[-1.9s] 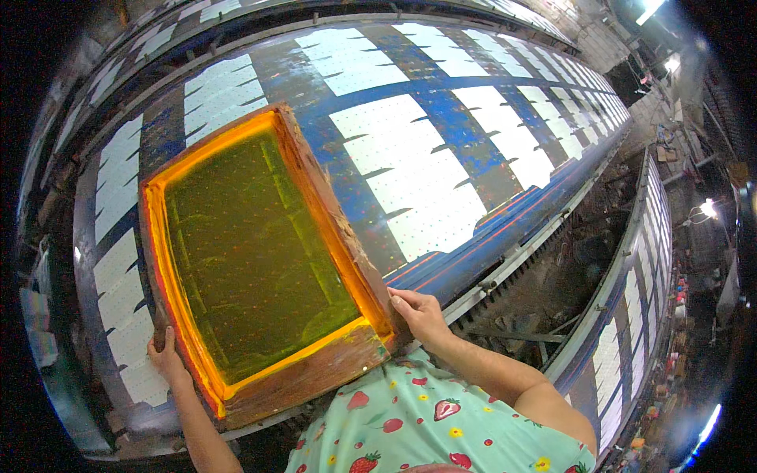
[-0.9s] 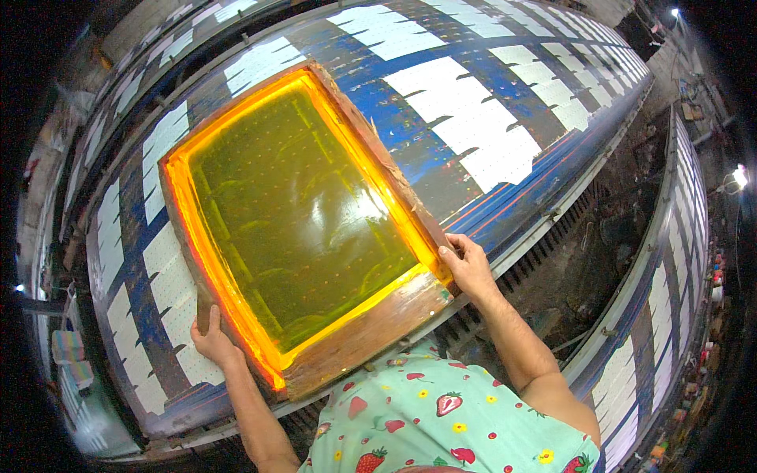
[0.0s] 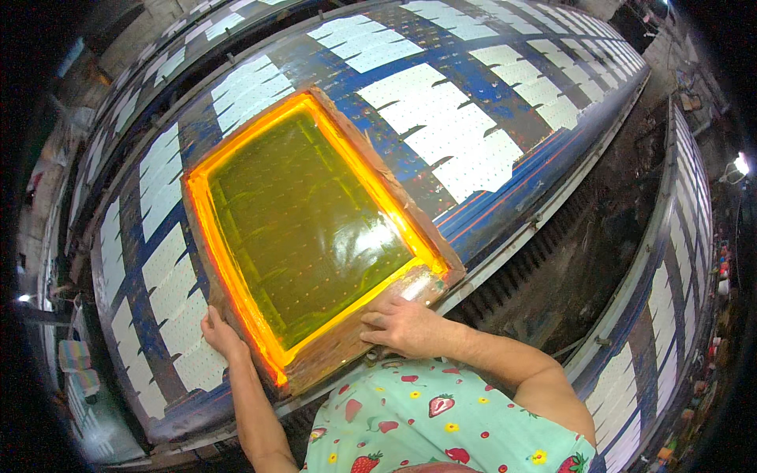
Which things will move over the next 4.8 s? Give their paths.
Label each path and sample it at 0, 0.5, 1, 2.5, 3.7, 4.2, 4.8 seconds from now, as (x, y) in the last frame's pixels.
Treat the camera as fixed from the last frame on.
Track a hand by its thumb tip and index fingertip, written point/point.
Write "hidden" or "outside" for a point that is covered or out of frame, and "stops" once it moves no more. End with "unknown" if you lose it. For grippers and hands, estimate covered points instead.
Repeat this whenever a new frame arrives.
wooden screen printing frame with yellow ink: (307, 231) (301, 229) (288, 227) (291, 233) (300, 223) stops
wooden squeegee: (367, 331) (356, 311) (351, 320) (269, 158) (357, 335) (356, 327) (364, 333)
left hand: (209, 307)/(213, 308) (217, 295)/(216, 295) (225, 294)/(221, 295) (220, 309)/(225, 315) (231, 296)/(216, 304) (225, 302)/(214, 309) (225, 307)/(216, 312)
right hand: (385, 343)/(366, 327) (369, 320)/(351, 312) (363, 322)/(341, 312) (274, 160)/(273, 154) (401, 292)/(395, 273) (436, 245)/(429, 234) (440, 240)/(437, 231)

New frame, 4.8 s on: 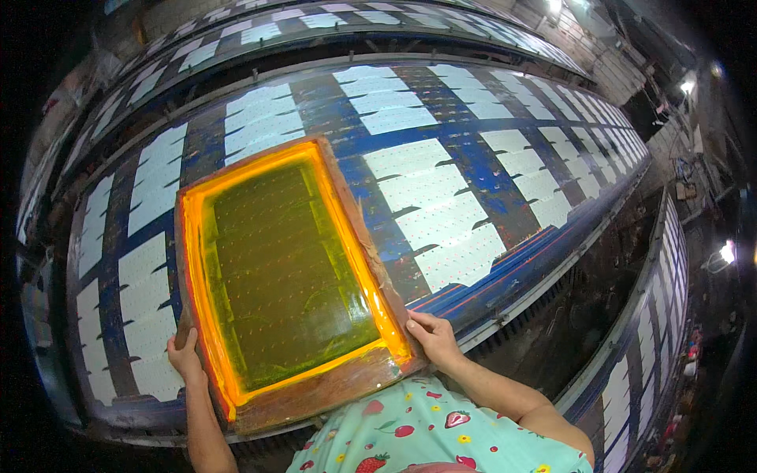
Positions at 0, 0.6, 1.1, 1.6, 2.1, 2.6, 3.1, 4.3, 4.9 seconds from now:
wooden screen printing frame with yellow ink: (282, 274) (355, 229) (429, 208) (440, 209) (433, 214) (436, 215) (427, 212) (425, 214) (436, 213)
wooden squeegee: (319, 391) (408, 346) (482, 309) (489, 306) (489, 296) (489, 299) (448, 220) (430, 166) (487, 288)
left hand: (192, 330)/(182, 331) (246, 297)/(228, 296) (345, 269)/(322, 270) (360, 261)/(340, 265) (358, 254)/(344, 262) (369, 256)/(349, 254) (359, 265)/(346, 262) (343, 272)/(336, 276) (362, 256)/(334, 259)
right hand: (407, 323)/(406, 312) (473, 272)/(471, 267) (522, 251)/(517, 249) (530, 254)/(529, 241) (510, 293)/(495, 286) (511, 298)/(492, 293) (462, 220)/(444, 214) (431, 170)/(417, 166) (495, 285)/(482, 281)

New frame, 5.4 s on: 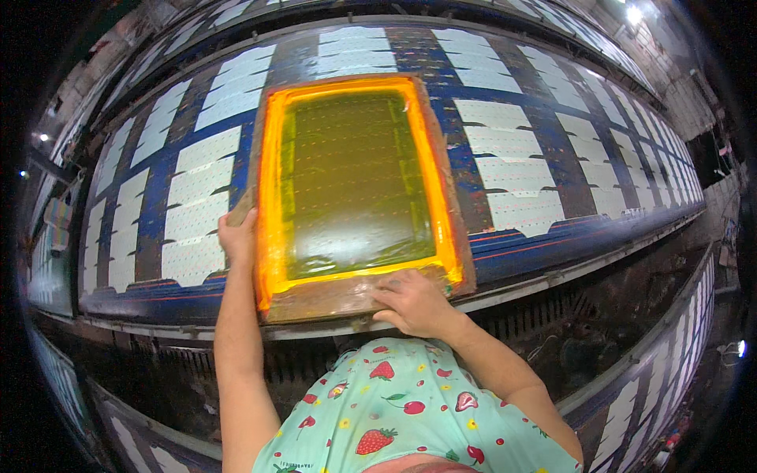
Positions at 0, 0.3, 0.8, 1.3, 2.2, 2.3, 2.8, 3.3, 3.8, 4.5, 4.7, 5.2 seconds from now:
wooden screen printing frame with yellow ink: (352, 183) (354, 179) (348, 180) (371, 169) (511, 160) (515, 163) (492, 172) (513, 168) (515, 169) (507, 167) (499, 164) (498, 167)
wooden squeegee: (361, 294) (365, 295) (361, 299) (381, 292) (544, 260) (549, 262) (550, 261) (545, 251) (547, 257) (501, 118) (490, 96) (491, 96)
left hand: (254, 210)/(235, 212) (248, 213)/(230, 216) (249, 218)/(235, 220) (251, 211)/(238, 212) (422, 188)/(401, 184) (426, 190)/(404, 185) (426, 189)/(407, 186) (441, 182)/(416, 180) (439, 184)/(426, 176) (426, 195)/(414, 192) (424, 197)/(411, 196) (422, 194)/(413, 199)
right hand: (380, 316)/(379, 292) (467, 260)/(466, 244) (467, 259)/(465, 254) (485, 249)/(483, 239) (580, 232)/(578, 227) (581, 233)/(579, 228) (577, 247)/(580, 230) (551, 255)/(540, 243) (555, 260)/(542, 247) (501, 119)/(491, 114) (492, 98)/(480, 91) (493, 98)/(480, 92)

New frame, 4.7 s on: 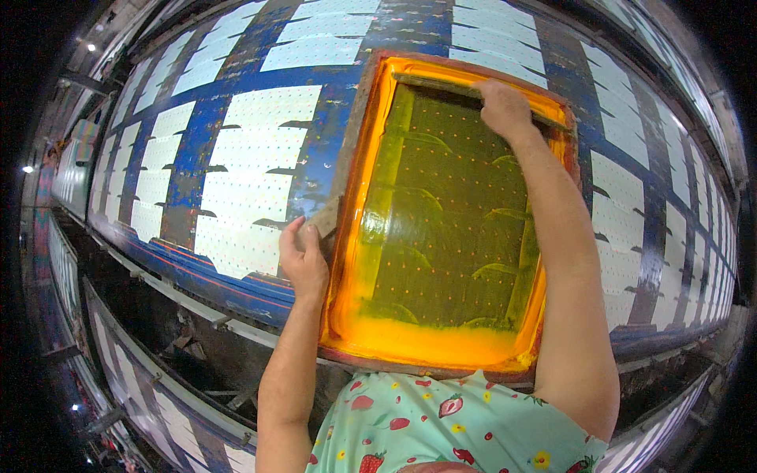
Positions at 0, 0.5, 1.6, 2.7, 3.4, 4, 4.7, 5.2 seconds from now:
wooden screen printing frame with yellow ink: (450, 203) (450, 205) (463, 215) (462, 214) (558, 231) (615, 250) (610, 252) (614, 260)
wooden squeegee: (485, 98) (490, 97) (427, 359) (426, 353) (513, 353) (575, 352) (589, 355) (602, 349)
left hand: (310, 227)/(303, 219) (307, 224)/(306, 222) (337, 211)/(312, 199) (322, 219)/(301, 210) (414, 223)/(389, 210) (541, 258)/(522, 248) (538, 248)/(524, 245) (551, 254)/(535, 245)
right hand: (489, 100)/(475, 86) (492, 101)/(479, 87) (415, 374)/(427, 348) (538, 335)/(540, 321) (593, 330)/(598, 317) (626, 327)/(629, 316) (596, 370)/(599, 358) (611, 357)/(605, 342)

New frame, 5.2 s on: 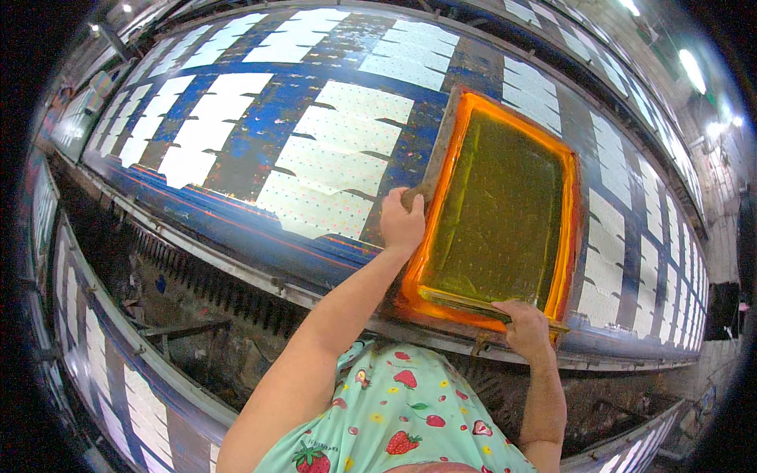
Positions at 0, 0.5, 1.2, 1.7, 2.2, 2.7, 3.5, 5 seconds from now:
wooden screen printing frame with yellow ink: (497, 210) (498, 205) (495, 216) (493, 213) (499, 209) (503, 216) (506, 220) (590, 247)
wooden squeegee: (494, 311) (492, 297) (525, 138) (524, 132) (513, 228) (485, 312) (462, 317) (557, 339)
left hand: (418, 196)/(404, 190) (417, 198)/(411, 189) (393, 200)/(388, 194) (391, 199)/(390, 196) (406, 193)/(396, 191) (427, 200)/(403, 187) (410, 198)/(384, 189) (533, 245)/(518, 236)
right hand: (512, 326)/(499, 305) (503, 307)/(494, 288) (530, 144)/(520, 130) (526, 141)/(523, 127) (523, 234)/(509, 219) (479, 330)/(485, 309) (553, 321)/(554, 312) (614, 324)/(611, 319)

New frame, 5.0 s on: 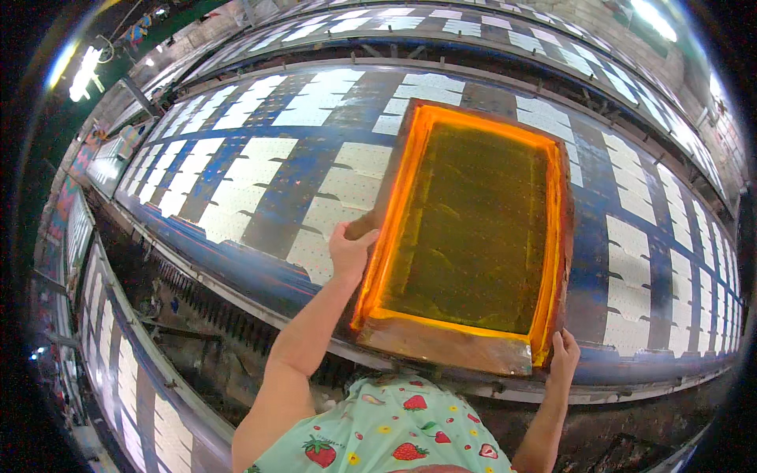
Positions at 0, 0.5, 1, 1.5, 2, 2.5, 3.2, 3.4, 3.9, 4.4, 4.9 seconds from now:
wooden screen printing frame with yellow ink: (471, 227) (515, 242) (513, 250) (514, 251) (512, 249) (509, 246) (506, 250) (504, 248) (508, 254) (514, 252) (516, 253)
wooden squeegee: (445, 346) (486, 357) (484, 357) (501, 349) (507, 357) (517, 295) (531, 167) (530, 164) (534, 224) (512, 339) (499, 351)
left hand: (374, 231)/(358, 224) (429, 247)/(410, 238) (417, 236)/(409, 239) (422, 237)/(415, 238) (429, 241)/(423, 232) (419, 243)/(419, 234) (405, 248)/(406, 251) (405, 247)/(405, 252) (408, 241)/(407, 244) (416, 236)/(416, 234) (413, 230)/(414, 229)
right hand: (558, 332)/(557, 326) (583, 345)/(584, 339) (575, 356)/(585, 341) (523, 367)/(514, 349) (517, 368)/(506, 351) (530, 304)/(519, 287) (540, 168)/(530, 158) (538, 167)/(529, 156) (544, 226)/(534, 212) (521, 353)/(510, 335) (490, 374)/(501, 352)

